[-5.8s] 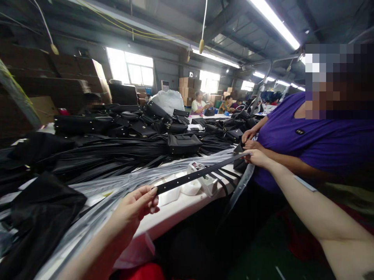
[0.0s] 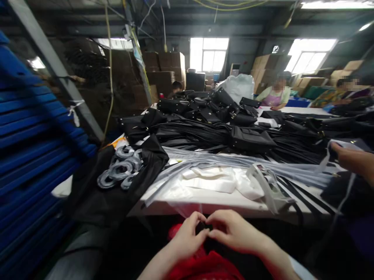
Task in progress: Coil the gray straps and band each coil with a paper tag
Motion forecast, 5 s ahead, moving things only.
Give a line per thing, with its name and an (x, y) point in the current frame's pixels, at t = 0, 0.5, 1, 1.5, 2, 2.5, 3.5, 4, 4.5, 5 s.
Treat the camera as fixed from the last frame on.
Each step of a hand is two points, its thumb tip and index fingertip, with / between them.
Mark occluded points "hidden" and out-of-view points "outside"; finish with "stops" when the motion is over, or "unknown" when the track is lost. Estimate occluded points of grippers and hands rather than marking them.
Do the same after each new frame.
black strap: (202, 227) (192, 224) (172, 220) (175, 228) (183, 235) (193, 233) (184, 234) (181, 234) (179, 235) (176, 235)
left hand: (206, 230)/(206, 225) (193, 222)/(197, 238) (168, 221)/(174, 238) (172, 231)/(175, 248) (184, 244)/(186, 256) (196, 238)/(196, 253) (187, 238)/(188, 238) unknown
right hand: (212, 227)/(211, 228) (200, 200)/(203, 210) (196, 173)/(195, 173) (206, 172)/(204, 173) (222, 182)/(221, 184) (247, 190)/(244, 189) (181, 163)/(181, 163) (177, 161)/(180, 158) (174, 163)/(176, 159) (188, 159)/(187, 155)

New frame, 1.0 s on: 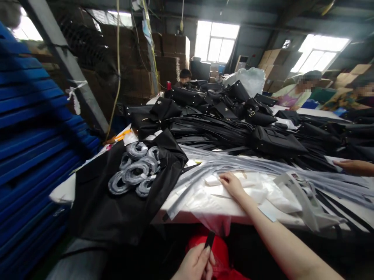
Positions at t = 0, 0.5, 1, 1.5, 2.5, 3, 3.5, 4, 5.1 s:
black strap: (209, 241) (216, 254) (230, 265) (237, 259) (212, 250) (211, 251) (209, 253) (207, 254) (214, 241)
translucent plastic sleeve: hidden hidden hidden hidden hidden hidden hidden (215, 176) (233, 184)
left hand: (208, 245)/(212, 264) (218, 261)/(218, 278) outside (246, 270)/outside (217, 255)/(216, 254) unknown
right hand: (220, 178)/(218, 177) (234, 178)/(230, 179) (260, 194)/(256, 195) (286, 204)/(280, 202) (204, 166)/(203, 165) (197, 163)/(198, 159) (194, 165)/(195, 160) (214, 162)/(211, 157) (243, 194)/(242, 196)

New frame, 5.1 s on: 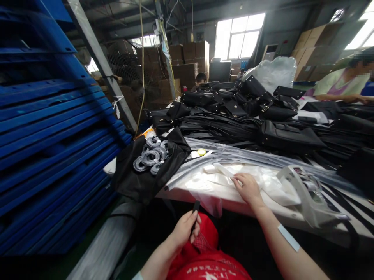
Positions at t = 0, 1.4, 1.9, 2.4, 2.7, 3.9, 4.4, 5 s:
black strap: (196, 208) (212, 175) (248, 220) (262, 235) (250, 244) (239, 223) (188, 245) (226, 224)
translucent plastic sleeve: (227, 173) hidden hidden hidden (273, 242) (245, 248) (244, 247) (243, 243)
left hand: (197, 211)/(200, 222) (211, 178)/(215, 178) (246, 222)/(247, 232) (264, 242)/(262, 261) (248, 247)/(244, 271) (241, 229)/(242, 244) (189, 244)/(180, 268) (238, 244)/(228, 244)

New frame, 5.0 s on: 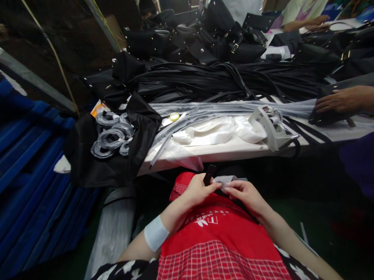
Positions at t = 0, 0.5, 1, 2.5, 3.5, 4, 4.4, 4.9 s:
black strap: (209, 174) (209, 174) (212, 177) (239, 177) (253, 193) (262, 190) (270, 201) (261, 197)
translucent plastic sleeve: (226, 182) (225, 182) (226, 184) (272, 162) (263, 183) (289, 186) (282, 186) (263, 185)
left hand: (222, 185)/(213, 188) (221, 182)/(214, 187) (223, 184)/(216, 190) (230, 186)/(223, 198) (254, 192)/(248, 201) (252, 198)/(239, 208) (272, 208)/(257, 220) (266, 200)/(252, 210)
right hand: (224, 188)/(224, 189) (223, 185)/(227, 191) (225, 182)/(221, 186) (268, 160)/(268, 167) (259, 186)/(256, 191) (295, 185)/(298, 184) (281, 183)/(281, 182) (268, 183)/(267, 183)

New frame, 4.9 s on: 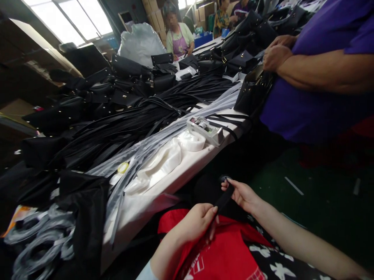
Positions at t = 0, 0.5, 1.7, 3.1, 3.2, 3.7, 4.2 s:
black strap: (223, 200) (208, 201) (211, 197) (215, 181) (222, 175) (212, 182) (205, 193)
translucent plastic sleeve: (225, 184) (216, 184) (220, 175) (219, 169) (232, 155) (217, 173) (213, 185)
left hand: (219, 207)/(217, 223) (207, 209)/(204, 226) (206, 206)/(206, 220) (217, 182)/(217, 194) (217, 184)/(217, 197) (212, 185)/(213, 197) (205, 192)/(207, 207)
right hand: (227, 179)/(226, 180) (213, 185)/(212, 185) (217, 175)/(217, 175) (219, 168)/(218, 171) (227, 158)/(226, 158) (216, 175)/(215, 183) (219, 185)/(214, 182)

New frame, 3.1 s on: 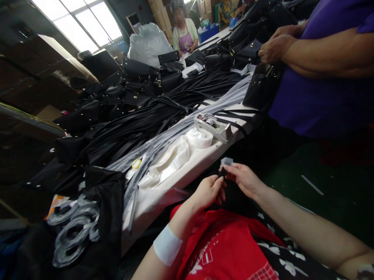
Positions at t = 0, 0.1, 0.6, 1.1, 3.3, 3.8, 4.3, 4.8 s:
black strap: (222, 176) (229, 170) (219, 177) (213, 188) (202, 184) (212, 190) (210, 193) (213, 190)
translucent plastic sleeve: (226, 164) (239, 151) (224, 168) (220, 181) (220, 170) (223, 178) (225, 173) (223, 169)
left hand: (224, 177)/(225, 188) (224, 179)/(225, 192) (219, 179)/(220, 191) (212, 186)/(214, 201) unknown
right hand: (226, 163)/(225, 167) (234, 153)/(233, 154) (223, 170)/(222, 178) (226, 181)/(222, 177) (281, 131)/(251, 118) (220, 163)/(219, 175) (220, 159)/(222, 171) (211, 168)/(211, 180)

